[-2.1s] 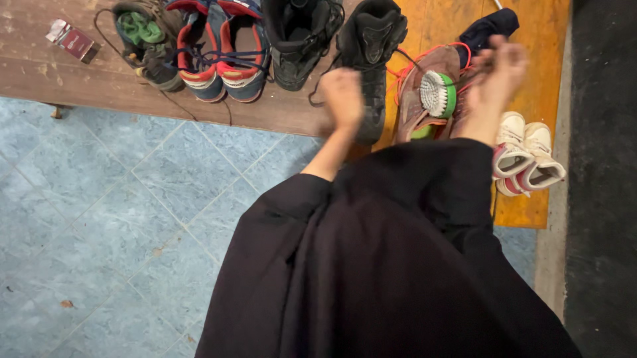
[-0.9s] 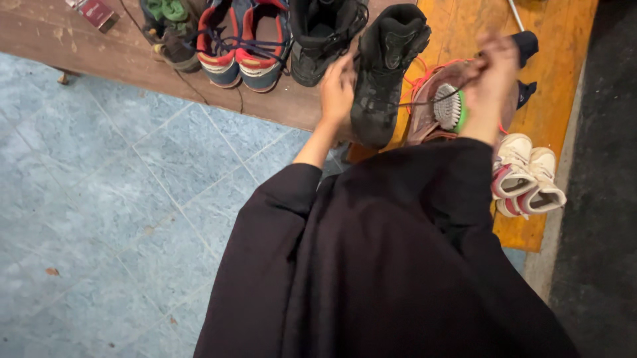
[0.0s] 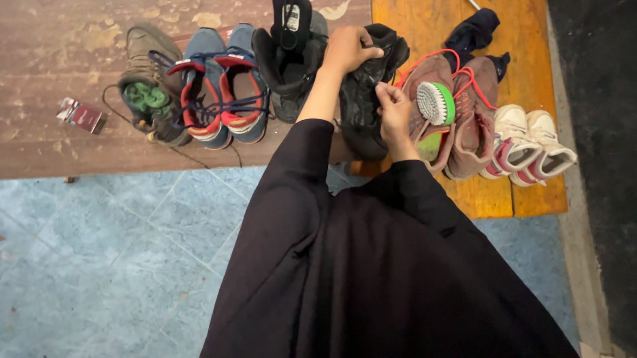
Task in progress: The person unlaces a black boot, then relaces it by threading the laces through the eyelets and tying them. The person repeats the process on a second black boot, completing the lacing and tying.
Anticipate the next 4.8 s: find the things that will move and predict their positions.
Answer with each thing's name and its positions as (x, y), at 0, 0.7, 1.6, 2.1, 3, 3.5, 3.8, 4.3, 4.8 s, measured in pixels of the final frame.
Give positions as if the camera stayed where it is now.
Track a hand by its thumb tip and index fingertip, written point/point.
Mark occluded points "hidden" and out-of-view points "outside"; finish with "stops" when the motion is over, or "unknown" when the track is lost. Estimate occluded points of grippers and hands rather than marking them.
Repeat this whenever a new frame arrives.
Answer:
black boot: (370, 89) (370, 79) (369, 79) (369, 81) (371, 84) (370, 91) (370, 91) (358, 84) (346, 83)
black shoelace: (376, 86) (372, 78) (366, 77) (372, 72) (401, 60) (361, 76) (335, 91) (329, 77) (329, 73)
left hand: (379, 54)/(365, 46) (381, 47)/(366, 45) (378, 47)/(364, 45) (380, 50)/(365, 47) (369, 72)/(363, 53) (312, 55)/(319, 54) (228, 85)/(238, 79) (332, 95)/(322, 93) (330, 73)/(331, 75)
right hand: (381, 89)/(380, 87) (370, 80)/(374, 77) (367, 77)/(370, 75) (370, 73)/(380, 73) (551, 36)/(542, 23) (484, 29)/(485, 24) (387, 68)/(395, 57) (374, 65)/(380, 59) (346, 69)/(350, 62)

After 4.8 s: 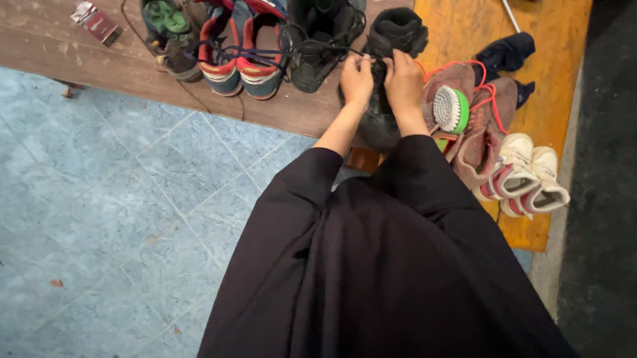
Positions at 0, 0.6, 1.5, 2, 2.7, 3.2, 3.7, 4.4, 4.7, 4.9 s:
black boot: (386, 72) (380, 63) (377, 82) (393, 77) (418, 133) (418, 133) (418, 133) (418, 133) (418, 133) (432, 127)
black shoelace: (366, 57) (364, 74) (385, 89) (417, 90) (402, 97) (410, 103) (403, 121) (405, 115) stops
left hand: (366, 57)/(367, 60) (353, 53)/(354, 54) (347, 48)/(347, 48) (371, 75)/(362, 68) (364, 100)/(367, 108) (414, 83)/(415, 73) (400, 95)/(405, 94) (407, 90)/(414, 86) (401, 85)/(401, 75) (416, 80)/(411, 66)
right hand: (387, 57)/(392, 52) (365, 86)/(371, 80) (408, 94)/(403, 101) (499, 83)/(489, 74) (526, 66)/(511, 64) (413, 92)/(413, 89) (405, 115)/(407, 115) (410, 100)/(410, 96) (416, 100)/(419, 97) (418, 91)/(417, 92)

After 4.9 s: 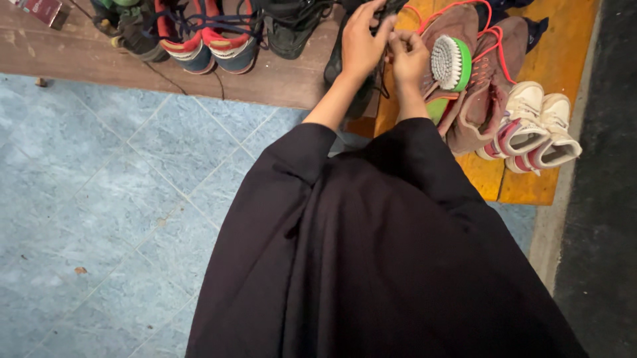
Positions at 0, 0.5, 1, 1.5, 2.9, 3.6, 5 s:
black boot: (368, 50) (370, 50) (367, 48) (370, 46) (376, 31) (373, 38) (372, 48)
black shoelace: (383, 65) (382, 48) (381, 40) (384, 39) (400, 29) (403, 26) (381, 25)
left hand: (386, 20)/(381, 5) (384, 3)/(381, 5) (377, 0)/(376, 7) (383, 5)/(381, 18) (378, 73)/(353, 28) (337, 8)/(344, 7) (357, 16)/outside
right hand: (394, 36)/(393, 38) (394, 27)/(394, 29) (390, 24)/(393, 26) (396, 22)/(402, 20) (425, 11)/(423, 13) (464, 21)/(457, 26) (387, 30)/(386, 21)

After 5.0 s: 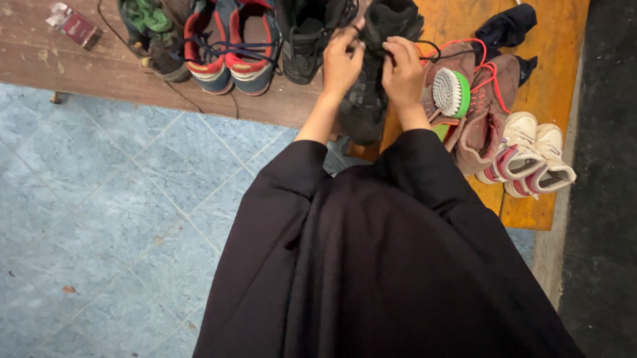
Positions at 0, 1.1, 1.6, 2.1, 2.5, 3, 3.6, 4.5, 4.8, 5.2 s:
black boot: (374, 70) (377, 63) (377, 63) (378, 61) (370, 53) (369, 52) (369, 51) (376, 53) (377, 47) (378, 48)
black shoelace: (383, 50) (412, 38) (426, 45) (405, 61) (389, 46) (377, 42) (372, 36) (383, 28) (422, 13) (384, 24)
left hand: (361, 41)/(359, 22) (346, 43)/(354, 48) (349, 44)/(361, 22) (376, 28)/(377, 13) (378, 14)/(369, 7) (376, 19)/(370, 12) (372, 18)/(374, 11) (373, 17)/(372, 10) (372, 24)/(374, 13) outside
right hand: (389, 54)/(388, 46) (537, 14)/(526, 2) outside/(624, 67) (444, 46)/(439, 46) (376, 49)/(373, 56) (375, 41)/(376, 47) (376, 38)/(377, 41) (420, 10)/(418, 12) outside (522, 2)/outside

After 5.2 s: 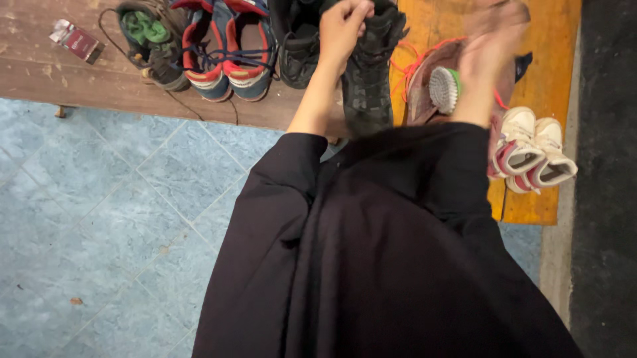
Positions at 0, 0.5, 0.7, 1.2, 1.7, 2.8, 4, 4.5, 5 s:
black boot: (370, 64) (370, 64) (369, 54) (360, 55) (365, 52) (376, 70) (373, 66) (375, 62) (376, 61)
black shoelace: (376, 40) (355, 32) (324, 27) (332, 55) (367, 39) (403, 90) (385, 39) (388, 35) (410, 24)
left hand: (366, 2)/(369, 9) outside (293, 4)/outside (328, 67)/(329, 70) (397, 59)/(395, 42) (401, 40)/(391, 21) (382, 31)/(377, 26) (383, 32)/(381, 26) (352, 39)/(349, 28)
right hand: (514, 13)/(509, 1) (389, 39)/(390, 31) (337, 60)/(334, 36) (342, 64)/(344, 54) (415, 13)/(410, 27) (440, 32)/(435, 29) (389, 42)/(395, 38) (395, 31)/(400, 30) outside

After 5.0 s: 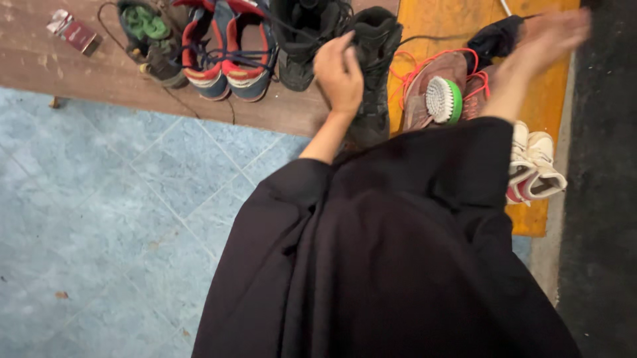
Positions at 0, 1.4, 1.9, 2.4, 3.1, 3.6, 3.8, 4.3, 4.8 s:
black shoelace: (410, 39) outside outside (374, 40) (376, 47) (394, 44) (390, 64) (389, 72) (382, 65)
left hand: (352, 53)/(349, 42) outside outside outside/(379, 1) (378, 53)/(378, 32) (380, 43)/(389, 45) (374, 49)/(380, 41) (386, 81)/(388, 79) (334, 79)/(345, 78)
right hand: (560, 18)/(572, 12) outside outside unknown

